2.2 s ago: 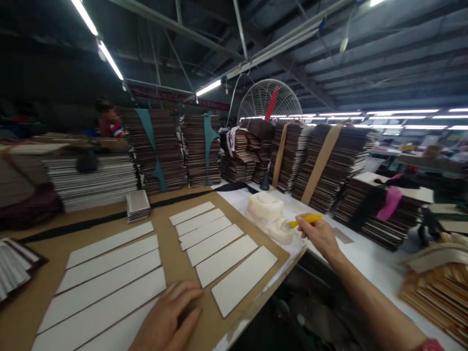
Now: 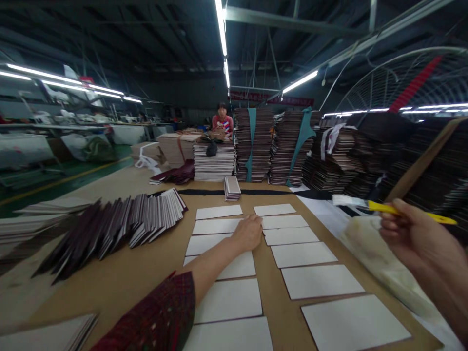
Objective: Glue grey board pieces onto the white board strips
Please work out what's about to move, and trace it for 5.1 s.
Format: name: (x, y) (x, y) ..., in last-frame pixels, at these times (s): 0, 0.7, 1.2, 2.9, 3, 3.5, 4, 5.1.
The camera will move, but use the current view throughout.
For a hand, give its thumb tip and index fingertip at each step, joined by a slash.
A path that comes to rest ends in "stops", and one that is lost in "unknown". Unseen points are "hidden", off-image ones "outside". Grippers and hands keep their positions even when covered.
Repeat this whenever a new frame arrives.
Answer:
yellow-handled glue brush: hidden (276, 202) (276, 203) hidden (299, 200) (285, 211) (290, 212) (310, 211)
left hand: (261, 228)/(262, 227) (262, 226)/(262, 223) (261, 227)/(262, 223) (255, 225)/(260, 224) (253, 224)/(259, 226) (255, 230)/(264, 232) (256, 230)/(264, 232) (256, 232)/(265, 237)

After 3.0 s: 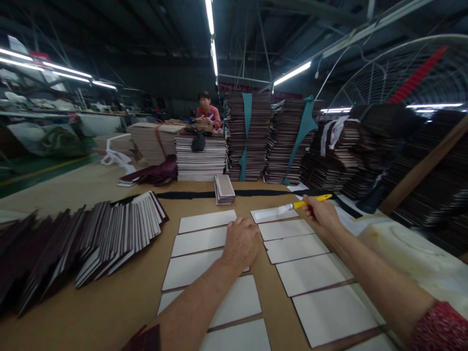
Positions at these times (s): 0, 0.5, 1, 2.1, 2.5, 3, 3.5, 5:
yellow-handled glue brush: (303, 204) (288, 218) (294, 217) (320, 219) (305, 234) (301, 238) (329, 235) (326, 261)
left hand: (252, 237)/(260, 238) (255, 243)/(265, 244) (256, 243)/(265, 245) (256, 247)/(268, 253) (258, 258)/(272, 266) (258, 259)/(272, 267) (259, 260)/(271, 266) (278, 318)/(297, 309)
right hand: (304, 196)/(303, 201) (288, 209)/(288, 216) (293, 208)/(294, 214) (319, 211)/(321, 218) (304, 225)/(307, 232) (299, 226)/(301, 234) (327, 225)/(330, 235) (325, 249)/(327, 257)

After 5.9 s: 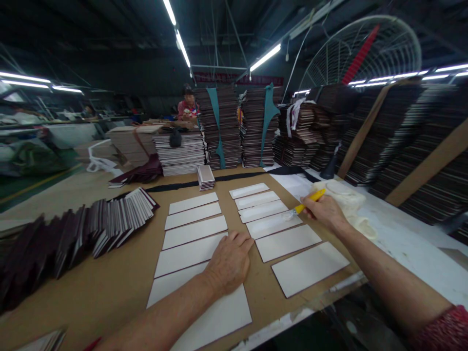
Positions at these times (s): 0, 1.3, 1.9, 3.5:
yellow-handled glue brush: (303, 206) (300, 233) (293, 235) (339, 261)
left hand: (245, 254)/(255, 246) (260, 284)/(269, 267) (261, 284)/(268, 274) (270, 305)/(286, 300)
right hand: (299, 198)/(305, 209) (298, 224)/(301, 227) (291, 227)/(295, 230) (338, 250)/(340, 252)

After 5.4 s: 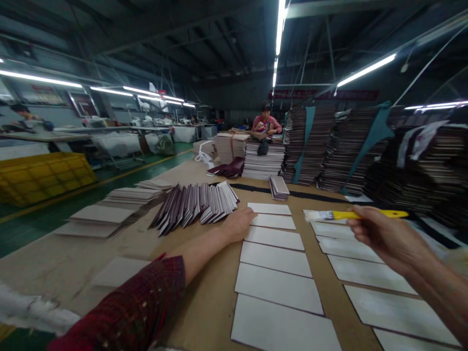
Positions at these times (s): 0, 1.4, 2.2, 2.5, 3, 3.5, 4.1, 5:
yellow-handled glue brush: hidden (275, 199) (304, 200) (290, 203) (271, 210) (286, 212) (314, 213) (273, 227)
left hand: (247, 223)/(258, 220) (246, 223)/(251, 220) (245, 221)/(251, 218) (244, 224)/(249, 227) (240, 232)/(249, 228) (239, 231)/(248, 228) (238, 231)/(249, 227) (236, 246)/(247, 243)

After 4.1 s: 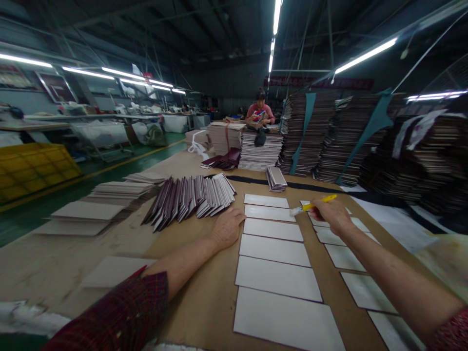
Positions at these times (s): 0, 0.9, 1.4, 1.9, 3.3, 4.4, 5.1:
yellow-handled glue brush: (312, 205) (273, 220) (296, 220) (322, 221) (305, 245) (307, 253) (294, 269)
left hand: (237, 224)/(248, 220) (235, 240)/(246, 236) (233, 240)/(246, 236) (232, 241)/(246, 233) (230, 265)/(246, 261) (223, 279)/(241, 279) (225, 288)/(242, 286)
right hand: (310, 198)/(310, 203) (271, 211)/(271, 217) unknown

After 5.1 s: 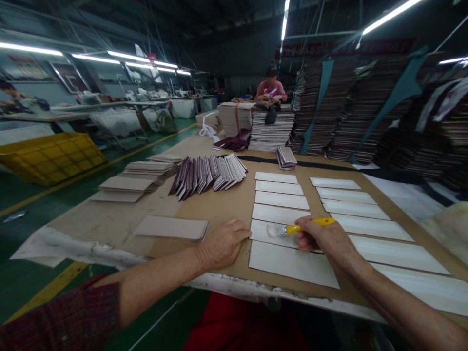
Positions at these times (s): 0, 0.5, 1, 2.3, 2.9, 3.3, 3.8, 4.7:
yellow-handled glue brush: (298, 227) (338, 236) (360, 234) (347, 269) (355, 263) (290, 259) (356, 267) (385, 278)
left hand: (240, 240)/(253, 240) (239, 238)/(253, 238) (240, 238)/(253, 236) (238, 275)/(255, 272) (239, 274)/(255, 272) stops
right hand: (297, 222)/(296, 223) (339, 230)/(336, 230) (358, 229)/(357, 228) (342, 260)/(341, 264) (356, 253)/(350, 259) (288, 249)/(288, 258) (353, 254)/(350, 262) (378, 263)/(377, 275)

